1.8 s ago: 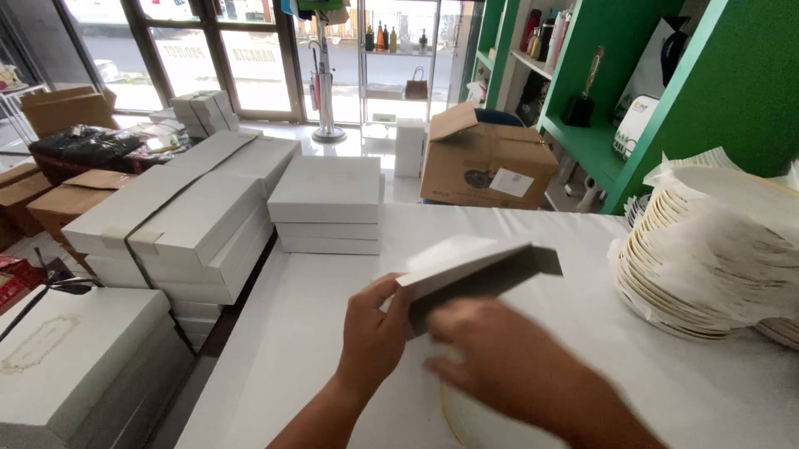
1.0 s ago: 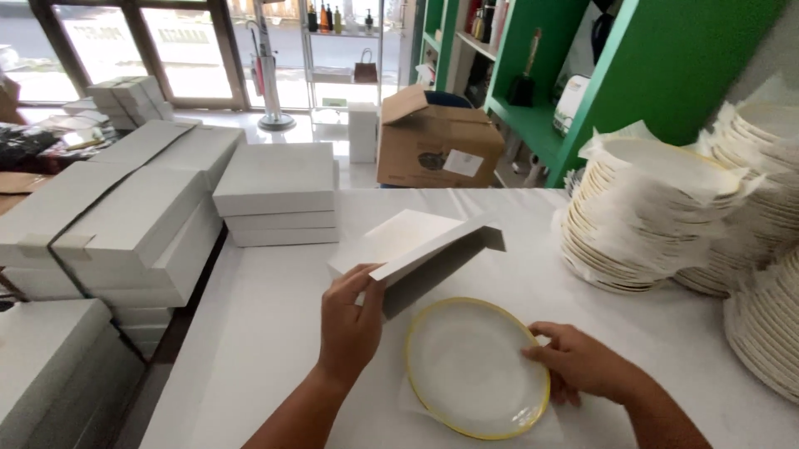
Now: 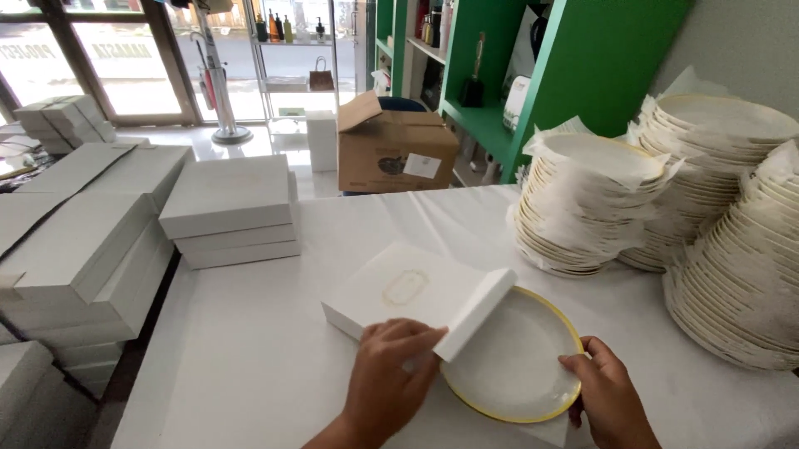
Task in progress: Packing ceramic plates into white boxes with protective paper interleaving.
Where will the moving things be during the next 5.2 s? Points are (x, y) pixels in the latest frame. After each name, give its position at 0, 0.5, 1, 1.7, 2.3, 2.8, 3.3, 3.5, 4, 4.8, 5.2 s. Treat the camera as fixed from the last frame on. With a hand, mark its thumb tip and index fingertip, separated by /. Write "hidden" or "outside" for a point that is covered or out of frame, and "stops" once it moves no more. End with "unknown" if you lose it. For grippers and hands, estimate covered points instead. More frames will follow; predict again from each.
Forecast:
white box with gold emblem: (412, 297) (438, 320) (436, 343) (445, 336) (402, 329) (375, 301) (375, 302) (377, 304) stops
yellow-rimmed plates with paper between: (512, 355) (538, 370) (530, 394) hidden hidden (369, 276) (374, 284) (376, 287) (375, 305) stops
left hand: (439, 349)/(449, 329) (497, 436)/(496, 381) (383, 318)/(366, 303) (393, 332)/(389, 307) (355, 342)/(378, 320) (297, 333)/(253, 260) (307, 309)/(313, 289) (296, 301)/(314, 293) (278, 298)/(301, 290) (283, 297)/(289, 295) (270, 294)/(291, 294)
right hand: (565, 358)/(563, 363) (548, 343)/(541, 353) (532, 359)/(510, 337) (535, 358)/(514, 344) (442, 334)/(430, 283) (390, 303)/(410, 278) (397, 320)/(432, 278) (402, 323)/(473, 259) (459, 288)/(454, 275) (466, 286)/(455, 275) (466, 285)/(456, 274)

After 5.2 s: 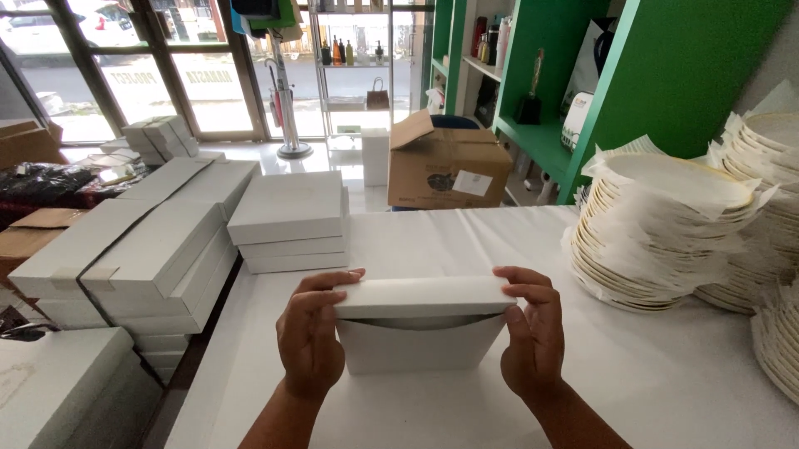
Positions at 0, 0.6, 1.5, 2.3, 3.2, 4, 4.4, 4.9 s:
white box with gold emblem: (421, 324) (421, 325) (426, 323) (429, 327) (421, 326) (434, 322) (453, 363) (411, 294)
left hand: (323, 300)/(341, 302) (329, 305)/(345, 300) (344, 305)/(355, 296) (390, 329)/(388, 302) (398, 320)/(392, 323) (403, 323)/(391, 311) (406, 404)/(403, 334) (366, 382)/(340, 329)
right hand: (516, 307)/(507, 295) (517, 306)/(507, 293) (519, 296)/(511, 284) (462, 321)/(473, 305) (443, 319)/(447, 326) (538, 297)/(519, 256) (526, 331)/(495, 342) (466, 311)/(470, 310)

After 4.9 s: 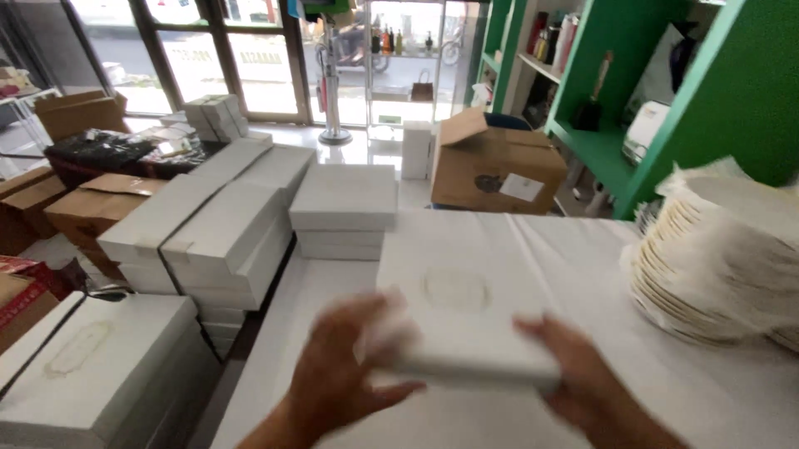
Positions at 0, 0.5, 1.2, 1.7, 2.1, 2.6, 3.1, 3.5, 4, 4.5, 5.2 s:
white box with gold emblem: (459, 297) (357, 173) (345, 175) (346, 176) (345, 176) (346, 175) (343, 173) stops
left hand: (425, 384)/(406, 329) (267, 209)/(284, 203) (293, 196)/(313, 201) (295, 202)/(290, 189) (295, 208)/(289, 192) (287, 206)/(288, 194) (300, 215)/(310, 209) (306, 235)/(288, 219) (396, 278)/(366, 256) (455, 335)/(461, 318) (452, 341)/(458, 323)
right hand: (519, 323)/(523, 322) (395, 162)/(403, 158) (399, 175)/(399, 175) (366, 214)/(403, 175) (365, 214)/(399, 176) (411, 199)/(421, 177) (368, 215)/(395, 181) (376, 271)/(402, 220) (565, 381)/(561, 348) outside (787, 260)/(796, 237)

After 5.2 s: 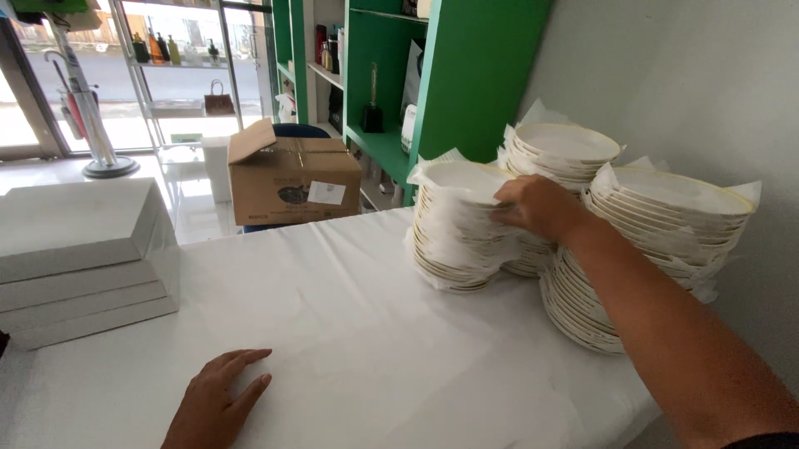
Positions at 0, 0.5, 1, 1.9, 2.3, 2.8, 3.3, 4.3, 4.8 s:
yellow-rimmed white plate: (464, 181) (471, 178) (466, 187) (474, 161) (511, 126) (493, 88) (326, 395) (314, 442) (299, 445)
yellow-rimmed white plate: hidden hidden hidden (474, 171) (501, 132) (491, 97) (313, 416) outside outside
white protective paper sheet: (459, 176) (464, 175) (460, 181) (470, 148) (549, 100) (500, 79) (326, 399) outside outside
left hand: (265, 377)/(271, 354) (260, 373)/(271, 354) (261, 370)/(271, 354) (258, 368)/(271, 356) (259, 364)/(272, 352) (249, 359)/(260, 339) (214, 363)/(292, 374) (252, 376)/(290, 383) (247, 424)/(272, 378)
right hand: (493, 219)/(496, 201) (494, 192)/(504, 195) (487, 208)/(497, 209) (490, 170)/(492, 168) (530, 117)/(531, 128) (519, 144)/(535, 160) (405, 385)/(401, 358) (412, 444)/(387, 440) outside

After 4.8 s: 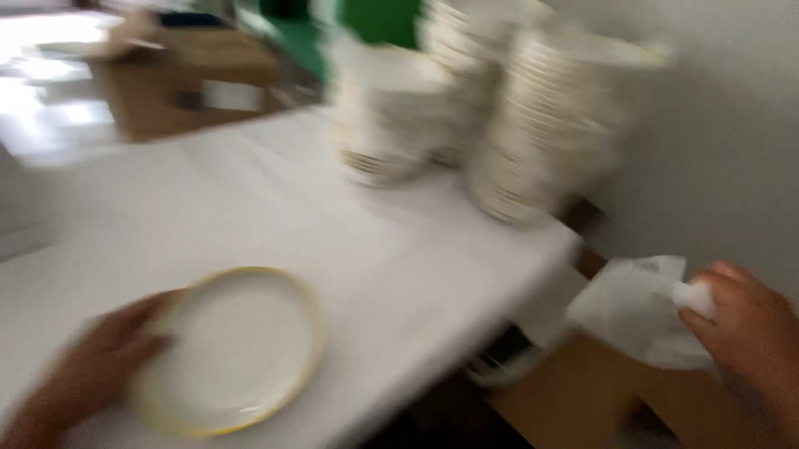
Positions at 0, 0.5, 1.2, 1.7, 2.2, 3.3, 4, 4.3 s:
yellow-rimmed white plate: (231, 352) (219, 340) (219, 362) (215, 356) (249, 294) (356, 264) stops
yellow-rimmed white plate: (231, 362) (236, 345) (161, 385) (130, 397) stops
white protective paper sheet: (643, 312) outside hidden hidden hidden hidden hidden hidden
white protective paper sheet: hidden hidden hidden (234, 437) (219, 391) (214, 354) (210, 358) (229, 353)
left hand: (166, 344)/(188, 298) (170, 343)/(187, 309) (148, 353)/(134, 356) (135, 369)/(124, 384) (137, 376)/(125, 390) (127, 323)/(135, 332) (114, 344)/(117, 347) (113, 364)/(117, 367)
right hand: (680, 311)/(695, 311) outside (296, 320)/(335, 306) (271, 288)/(274, 281) (302, 237)/(314, 244) (314, 274)/(325, 236) (264, 383)/(269, 387) (302, 377)/(283, 394)

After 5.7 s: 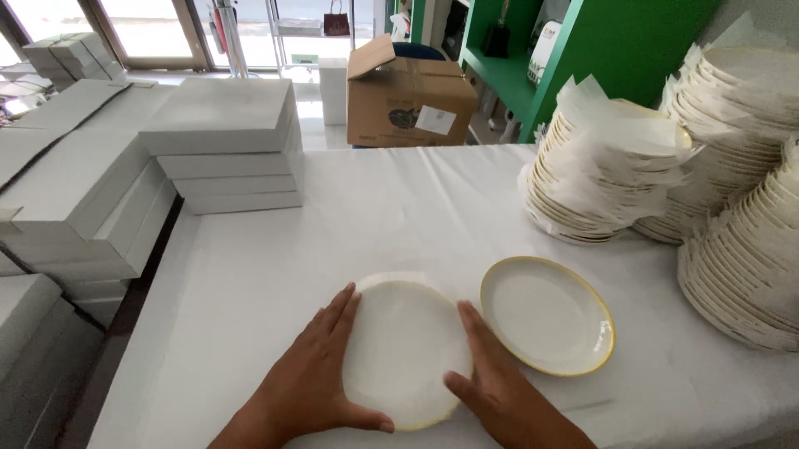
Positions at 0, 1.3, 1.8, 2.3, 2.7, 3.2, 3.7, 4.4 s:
yellow-rimmed white plate: (547, 316) (430, 310) (406, 339) (402, 348) (450, 341) (447, 332) (444, 322) (444, 322)
yellow-rimmed white plate: (402, 355) (402, 355) (402, 355) (387, 360) (443, 352) (444, 339) (444, 328) (444, 328)
white protective paper sheet: (403, 349) (381, 381) (385, 409) (396, 417) (453, 405) hidden hidden hidden
white box with gold emblem: (20, 309) (20, 309) (20, 309) (20, 309) (20, 309) (20, 309) outside (239, 156)
left hand: (393, 434)/(355, 292) (331, 331)/(307, 354) (324, 335)/(302, 351) (324, 336)/(307, 364) (370, 359)/(375, 353) (285, 349)/(280, 314) outside (242, 208)/(215, 157)
right hand: (448, 378)/(465, 309) (495, 297)/(476, 288) (474, 320)/(458, 304) (454, 307)/(464, 297) (496, 325)/(483, 319) unknown

